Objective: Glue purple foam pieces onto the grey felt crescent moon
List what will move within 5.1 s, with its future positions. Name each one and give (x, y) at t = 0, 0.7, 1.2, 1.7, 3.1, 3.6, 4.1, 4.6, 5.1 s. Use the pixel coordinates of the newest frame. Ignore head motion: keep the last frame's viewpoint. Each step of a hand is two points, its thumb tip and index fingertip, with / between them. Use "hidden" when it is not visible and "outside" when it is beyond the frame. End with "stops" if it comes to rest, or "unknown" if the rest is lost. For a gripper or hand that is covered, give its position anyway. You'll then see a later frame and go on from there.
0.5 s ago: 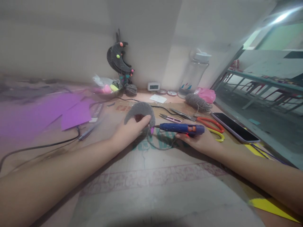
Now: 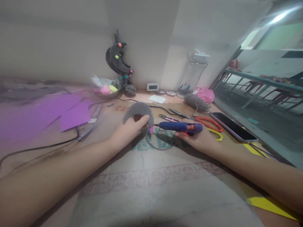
grey yarn-wrapped crescent moon with purple tip: (141, 109) (142, 109) (142, 110) (141, 109) (143, 110) (143, 111) (146, 115) stops
blue hot glue gun: (181, 127) (193, 93) (167, 93) stops
left hand: (147, 116)/(144, 125) (147, 115)/(145, 124) (146, 117)/(144, 125) (147, 116)/(143, 126) (149, 117)/(146, 129) (149, 118)/(147, 129) (153, 122)/(150, 131) (152, 122)/(148, 134) (153, 123)/(148, 135)
right hand: (175, 133)/(180, 132) (185, 98)/(182, 102) (164, 98)/(167, 94) (169, 114)/(170, 114) (168, 124)/(170, 121) (161, 135)/(161, 133) (164, 129)/(163, 131) stops

